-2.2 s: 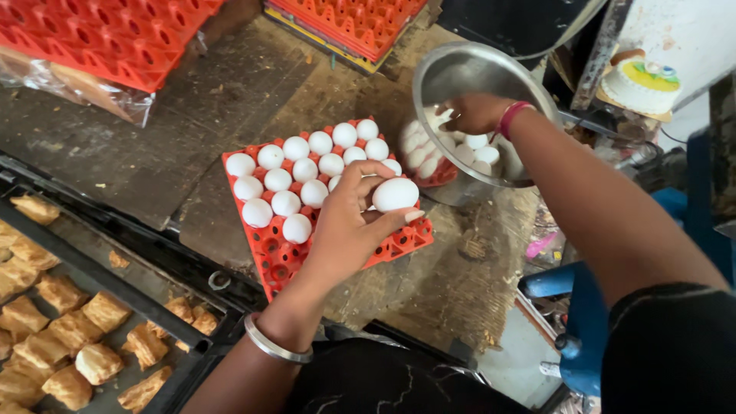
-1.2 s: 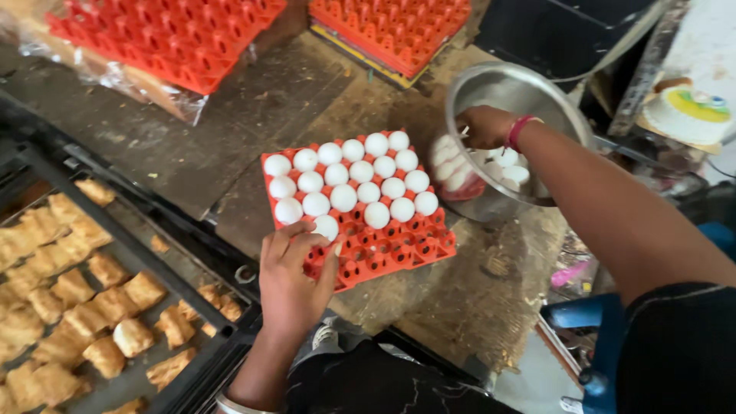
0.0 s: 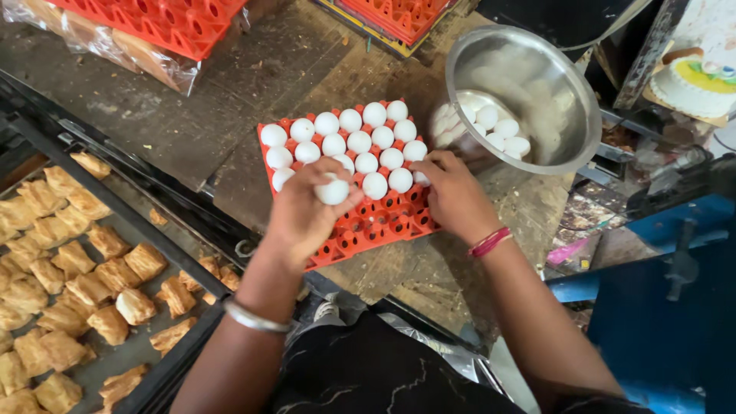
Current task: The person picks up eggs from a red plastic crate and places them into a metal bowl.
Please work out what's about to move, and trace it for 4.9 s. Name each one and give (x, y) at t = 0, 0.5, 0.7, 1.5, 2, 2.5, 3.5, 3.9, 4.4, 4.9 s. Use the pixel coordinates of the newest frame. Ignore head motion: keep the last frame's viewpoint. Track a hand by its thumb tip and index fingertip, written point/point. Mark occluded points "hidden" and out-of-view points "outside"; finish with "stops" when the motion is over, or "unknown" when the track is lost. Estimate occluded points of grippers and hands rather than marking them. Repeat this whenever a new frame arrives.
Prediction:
white egg: (332, 190) (447, 169) (448, 192) (536, 111) hidden hidden hidden hidden hidden hidden
white egg: (422, 176) (443, 154) (453, 143) (505, 89) hidden hidden hidden hidden hidden hidden
white egg: (400, 181) (400, 181) (400, 181) (366, 133) (387, 176) (387, 188) (445, 203) (437, 239) (509, 71) hidden
white egg: (375, 185) (375, 185) (374, 184) (341, 148) (364, 185) (362, 195) (409, 205) (420, 218) hidden hidden
left hand: (343, 177)/(351, 172) (372, 208)/(377, 172) (367, 200)/(371, 171) (381, 145)/(358, 116) (398, 189)/(383, 158) (396, 201)/(380, 170) (454, 217)/(441, 171) (459, 247)/(450, 172) (357, 224)/(342, 192) (333, 224)/(322, 198)
right hand: (437, 189)/(413, 166) (426, 191)/(438, 163) (444, 180)/(446, 157) (495, 113)/(520, 71) (482, 127)/(502, 117) (461, 111)/(457, 95) (477, 166)/(434, 150) (453, 206)/(427, 189) (495, 90)/(492, 74) (470, 116)/(462, 92)

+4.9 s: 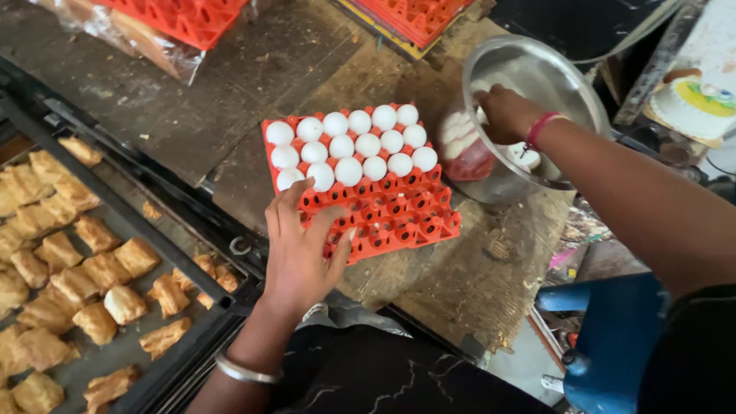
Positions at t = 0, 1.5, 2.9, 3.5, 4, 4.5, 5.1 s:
white egg: (290, 181) (277, 157) hidden hidden (308, 191) (386, 201) (483, 214)
white egg: (320, 176) (320, 176) (312, 174) (314, 171) (325, 170) (445, 219) (495, 175)
white egg: (348, 171) (395, 152) hidden hidden hidden hidden hidden
left hand: (352, 235)/(342, 208) (273, 157)/(277, 143) (311, 188)/(312, 157) (319, 187)/(312, 156) (332, 180)/(313, 151) (442, 250)/(444, 199) (408, 241)/(398, 186)
right hand: (486, 128)/(478, 103) (413, 142)/(396, 136) (498, 147)/(520, 128) (521, 125)/(521, 130) (525, 119)/(525, 100) (472, 215)/(424, 204) (508, 178)/(500, 155)

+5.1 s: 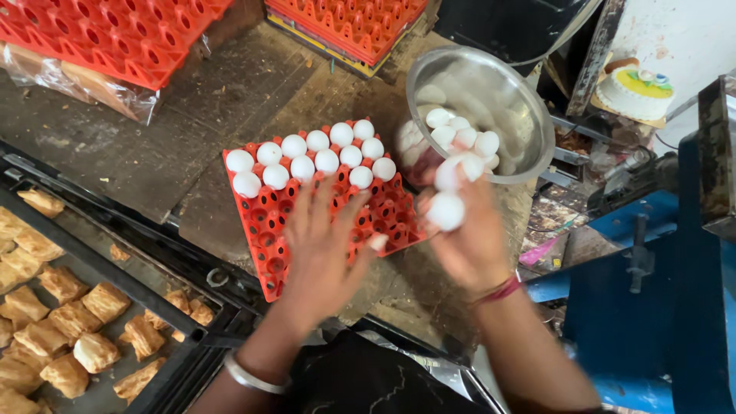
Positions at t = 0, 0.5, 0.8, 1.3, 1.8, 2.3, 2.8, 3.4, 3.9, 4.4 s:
white egg: (361, 177) (361, 177) (361, 177) (361, 177) (361, 177) (357, 180) (403, 185) (528, 120) hidden hidden
white egg: (384, 169) (384, 169) (384, 169) (384, 169) (384, 169) (384, 169) (384, 169) (395, 159) (379, 162) (434, 165)
left hand: (380, 244)/(364, 193) (351, 257)/(327, 207) (351, 254)/(321, 205) (352, 257)/(320, 205) (357, 254)/(325, 203) (323, 221)/(298, 186) (356, 182)/(356, 167) (385, 168)/(390, 146) (385, 180)/(367, 154) (435, 190)/(426, 153)
right hand: (465, 174)/(456, 153) (434, 127)/(431, 103) (443, 132)/(439, 127) (438, 120)/(436, 113) (452, 123)/(450, 103) (368, 187)/(352, 162) (393, 193)/(404, 168) (512, 135)/(530, 101) (487, 159)/(477, 135) (479, 119)/(473, 100)

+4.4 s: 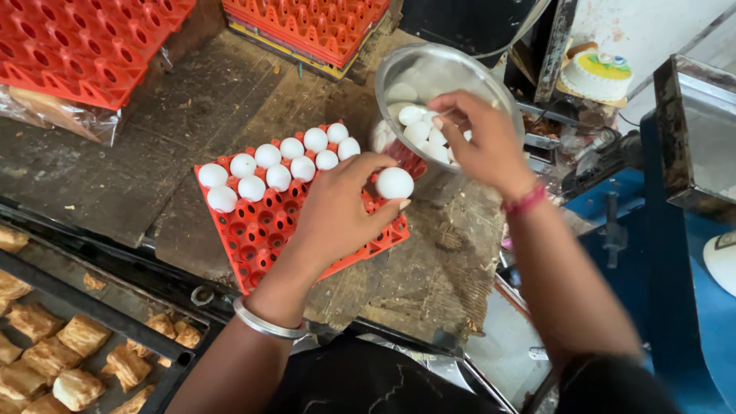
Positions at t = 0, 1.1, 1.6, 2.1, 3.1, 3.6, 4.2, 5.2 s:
white egg: (222, 199) (222, 199) (218, 201) (207, 196) hidden hidden hidden hidden
white egg: (252, 187) (252, 187) (252, 187) (237, 189) (445, 121) hidden hidden hidden
white egg: (278, 177) (278, 177) (278, 177) (278, 177) (278, 177) (278, 177) (278, 177) (332, 192)
left hand: (402, 203)/(390, 167) (290, 242)/(265, 217) (234, 221)/(216, 186) (220, 208)/(199, 185) (332, 248)/(317, 213) (322, 253)/(303, 218) (290, 229)/(273, 207) (230, 179)/(208, 164)
right hand: (442, 126)/(435, 107) (426, 124)/(419, 110) (294, 200)/(285, 182) (252, 202)/(228, 178) (434, 133)/(436, 111) (441, 120)/(447, 116) (422, 101)/(435, 82) (337, 183)/(339, 175)

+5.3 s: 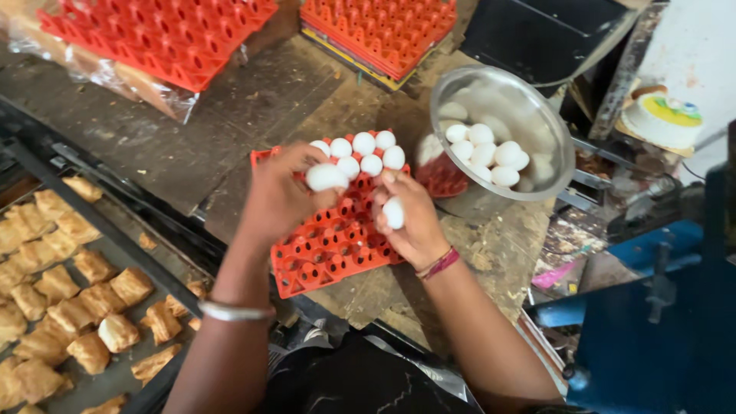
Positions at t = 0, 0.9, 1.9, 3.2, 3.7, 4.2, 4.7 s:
red plastic egg crate: (339, 215) (339, 215) (339, 215) (328, 218) (335, 232) stops
white egg: (347, 168) (347, 168) (347, 168) (347, 168) (349, 189) (351, 177) hidden
white egg: (370, 164) (370, 164) (370, 164) (370, 164) (370, 164) (370, 164) (375, 196)
white egg: (393, 158) (393, 158) (393, 158) (393, 158) (400, 195) (409, 189) (387, 205)
white egg: (325, 177) (456, 124) hidden hidden hidden hidden hidden
white egg: (319, 148) (319, 148) (319, 148) (319, 148) (319, 148) (319, 148) (306, 163)
left hand: (341, 191)/(330, 164) (375, 247)/(367, 215) (369, 243)/(360, 222) (346, 242)/(329, 231) (349, 205)/(343, 185) (354, 195)/(349, 164) (303, 160)/(303, 145)
right hand: (393, 173)/(389, 175) (454, 140)/(450, 116) (451, 135)/(452, 122) (359, 246)/(372, 204) (401, 205)/(404, 175) (398, 196)/(414, 173) (370, 205)/(365, 180)

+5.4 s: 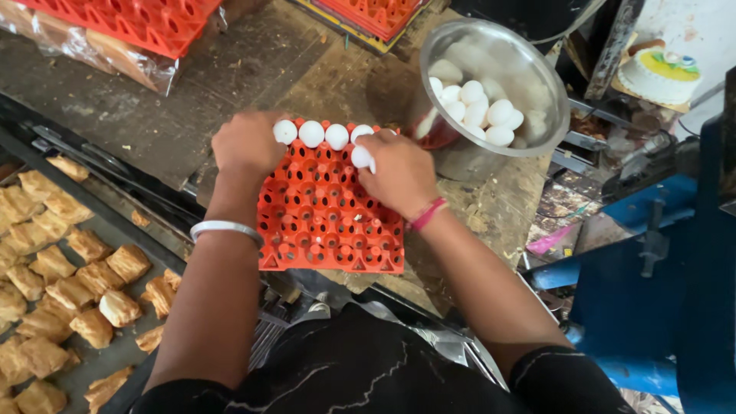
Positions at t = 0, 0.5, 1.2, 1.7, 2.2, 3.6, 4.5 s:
red plastic egg crate: (331, 198) (347, 215) stops
white egg: (284, 131) (351, 70) hidden hidden hidden hidden hidden
white egg: (312, 133) (312, 133) hidden hidden hidden (320, 108) (348, 95)
white egg: (337, 137) (337, 137) (337, 137) (337, 137) (337, 137) (337, 137) (371, 91)
white egg: (362, 135) (362, 135) (362, 135) (362, 135) (362, 135) (362, 135) (421, 118)
white egg: (403, 148) (403, 148) (403, 148) (403, 148) (403, 148) (408, 170) (441, 141)
left hand: (279, 143)/(285, 121) (351, 93)/(347, 50) (442, 136)/(454, 120) (451, 146)/(458, 121) (469, 158)/(479, 147) (326, 104)/(332, 98) (373, 111)/(371, 81)
right hand: (362, 168)/(357, 148) (494, 140)/(492, 116) (475, 128)/(461, 103) (495, 110)/(475, 84) (533, 122)/(530, 89) (395, 171)/(398, 148) (411, 138)/(424, 97)

